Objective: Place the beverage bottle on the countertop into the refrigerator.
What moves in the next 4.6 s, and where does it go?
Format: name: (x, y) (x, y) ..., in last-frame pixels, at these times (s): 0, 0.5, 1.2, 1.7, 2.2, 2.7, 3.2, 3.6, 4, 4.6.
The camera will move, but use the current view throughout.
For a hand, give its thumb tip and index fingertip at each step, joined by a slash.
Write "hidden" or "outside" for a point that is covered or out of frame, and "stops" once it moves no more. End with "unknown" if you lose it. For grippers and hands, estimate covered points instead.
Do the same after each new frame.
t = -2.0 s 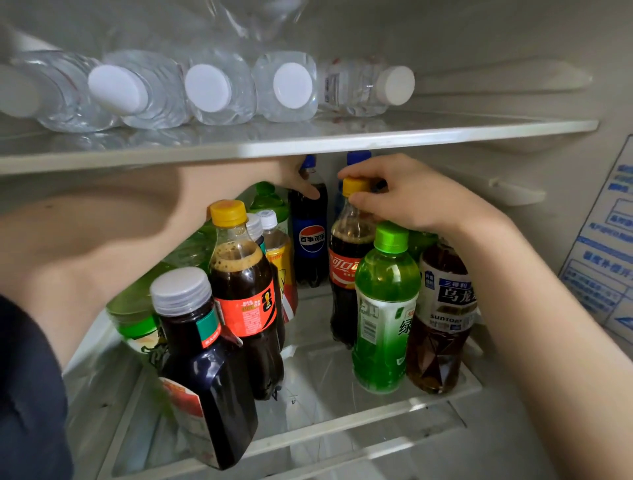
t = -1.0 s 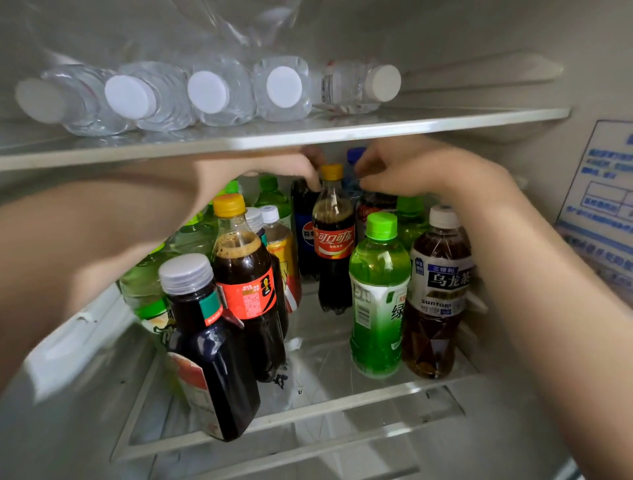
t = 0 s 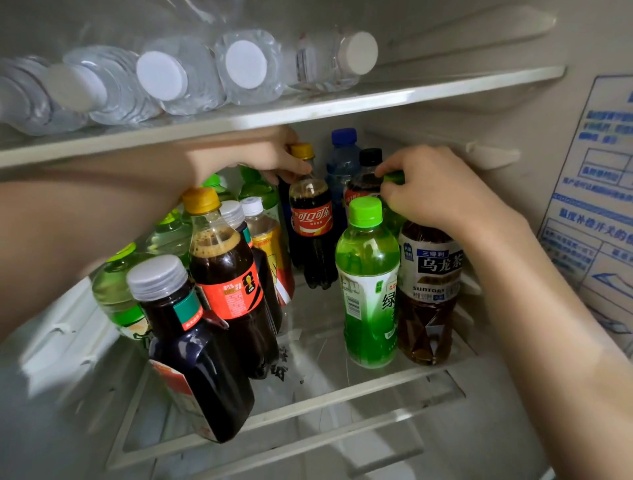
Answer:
Coca-Cola bottle with yellow cap and red label: (313, 220) (355, 207) stops
cola bottle with yellow cap and orange-red label: (230, 290) (230, 290) (270, 284) (313, 253) (319, 246) (328, 248) (325, 248) (337, 248) (340, 245) (351, 249)
left hand: (311, 169)/(305, 165) (272, 175)/(264, 172) (279, 220)/(284, 196) (329, 183)/(305, 181) (328, 192)/(306, 170) (331, 197)/(315, 167) (319, 182)/(300, 157) (335, 177)/(313, 173) (324, 187)/(317, 164) (302, 153)/(297, 150)

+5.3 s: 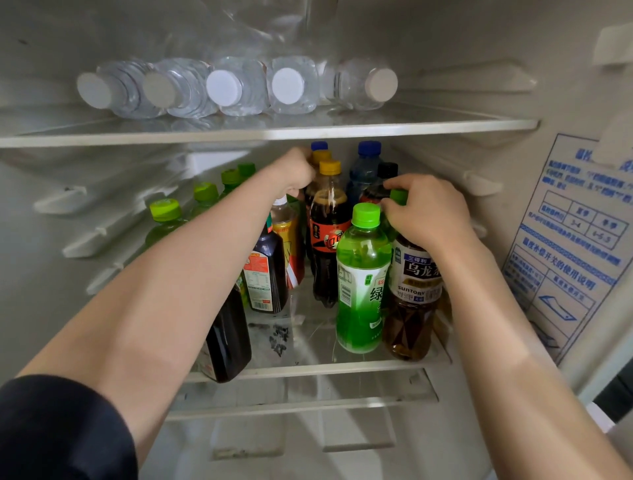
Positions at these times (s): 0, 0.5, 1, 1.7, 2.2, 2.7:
bright green tea bottle with white barcode label: (362, 282) (362, 282) (362, 282) (362, 282) (362, 282) (312, 285)
left hand: (317, 175)/(323, 167) (321, 174)/(328, 170) (321, 171)/(319, 168) (344, 223)/(322, 180) (368, 226)/(357, 193) (316, 230)/(307, 193)
right hand: (382, 194)/(381, 174) (383, 195)/(382, 174) (383, 194)/(382, 172) (397, 179)/(389, 164) (427, 233)/(431, 203) (424, 231)/(421, 200)

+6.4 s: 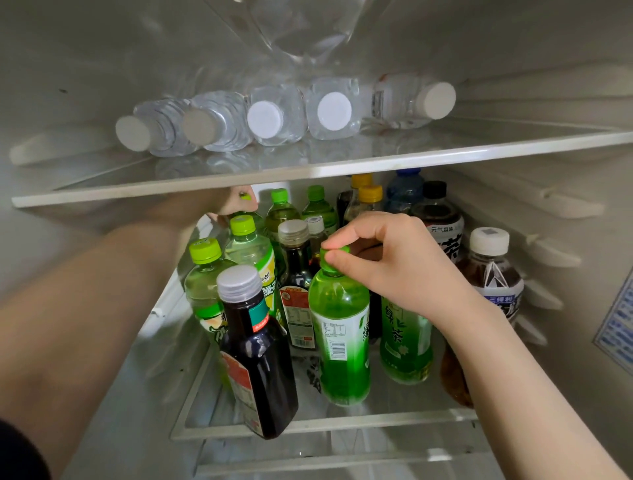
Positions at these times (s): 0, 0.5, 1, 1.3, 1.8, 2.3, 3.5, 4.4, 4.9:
bright green tea bottle with white barcode label: (341, 329) (340, 329) (339, 334) (340, 336) (345, 343) (345, 347) (344, 339) stops
Suntory oolong tea bottle with white cap: (487, 307) (487, 307) (487, 307) (487, 307) (487, 307) (487, 307) (487, 307) (487, 307) (487, 335)
green tea bottle with lime cap and pale green label: hidden hidden (225, 219) (223, 218) (211, 208) (189, 210) hidden hidden hidden
right hand: (324, 257)/(319, 248) (325, 256)/(318, 248) (323, 256)/(315, 249) (323, 256)/(317, 249) (321, 260)/(306, 249) (322, 265)/(310, 249) (371, 341)/(442, 150) (621, 351)/outside outside

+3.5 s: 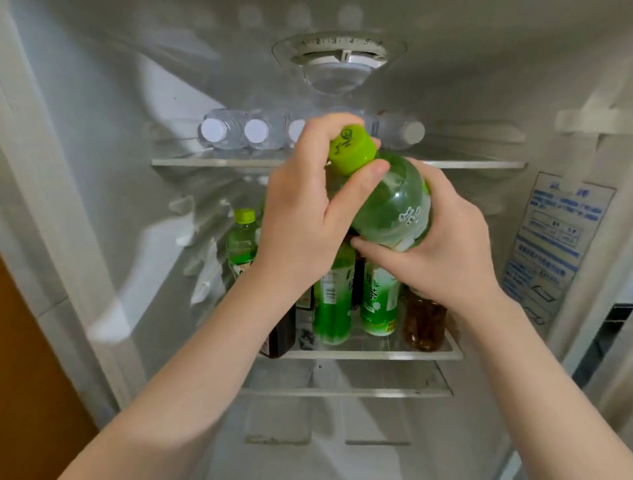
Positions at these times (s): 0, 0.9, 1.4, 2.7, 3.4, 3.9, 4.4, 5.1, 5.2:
Suntory oolong tea bottle with white cap: (425, 317) (425, 317) (441, 276) (349, 276) (343, 274) (351, 279) (358, 282) (395, 293) (408, 292)
green tea bottle with lime cap and pale green label: (388, 201) (490, 286) (496, 311) (414, 270) (409, 266) (409, 259) (409, 260) (403, 234) (403, 234)
left hand: (376, 152)/(359, 124) (432, 238)/(438, 215) (451, 254)/(440, 229) (375, 254)/(374, 226) (367, 252)/(366, 227) (371, 252)/(371, 227) (374, 248)/(371, 224) (415, 250)/(417, 224) (428, 247)/(429, 221)
right hand: (351, 237)/(391, 156) (469, 260)/(485, 242) (487, 286)/(520, 257) (409, 265)/(431, 224) (431, 262)/(415, 207) (419, 253)/(409, 201) (414, 260)/(410, 201) (456, 291)/(464, 244) (452, 311)/(465, 269)

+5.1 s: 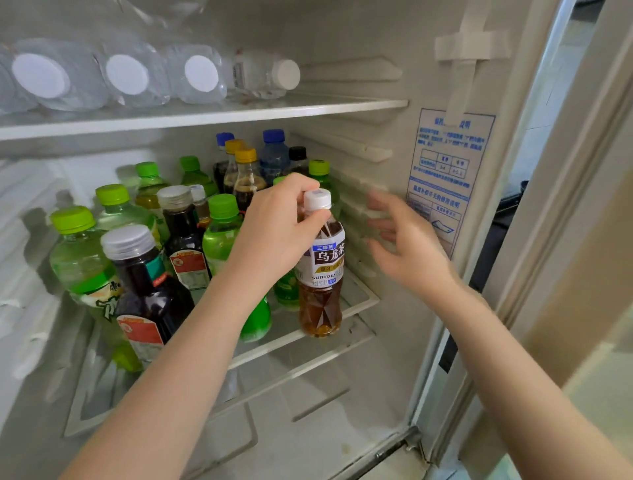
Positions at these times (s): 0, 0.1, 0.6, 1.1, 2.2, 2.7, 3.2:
Suntory oolong tea bottle with white cap: (321, 264) (332, 258) (345, 241) (346, 237) (343, 227) stops
left hand: (326, 209)/(321, 180) (338, 204)/(332, 175) (347, 181)/(337, 136) (252, 235)/(217, 193) (100, 263)/(90, 236) (63, 197)/(58, 178) (167, 170)/(172, 172)
right hand: (369, 242)/(367, 193) (371, 262)/(373, 218) (332, 274)/(359, 238) (331, 271)/(361, 238) (223, 189)/(217, 175) (184, 204)/(178, 187) (200, 218)/(205, 202)

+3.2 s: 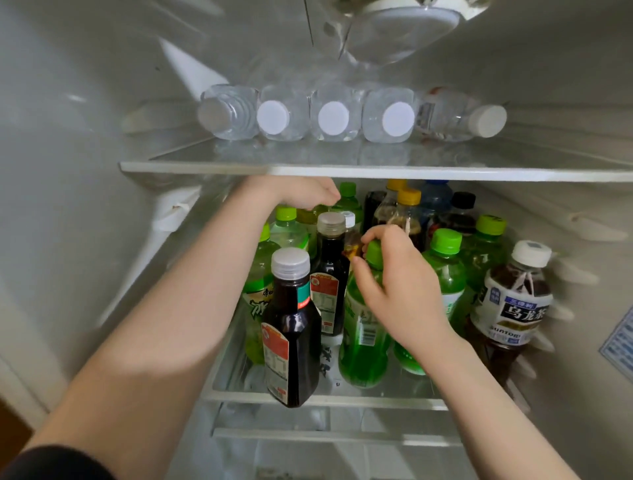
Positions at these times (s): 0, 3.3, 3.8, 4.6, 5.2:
bright green tea bottle with white barcode label: (366, 319) (375, 311) (374, 318) (371, 319) (419, 344)
yellowish tea bottle with green cap: (311, 218) (316, 202) (316, 202) hidden hidden
dark green bottle with green cap: (348, 204) hidden hidden (320, 235) (320, 235)
dark square bottle with gray cap and red-white label: (329, 284) (329, 284) (329, 284) (329, 284) (344, 297)
right hand: (351, 256)/(359, 241) (352, 259)/(357, 250) (352, 260)/(357, 249) (352, 259)/(357, 249) (411, 271)/(419, 263)

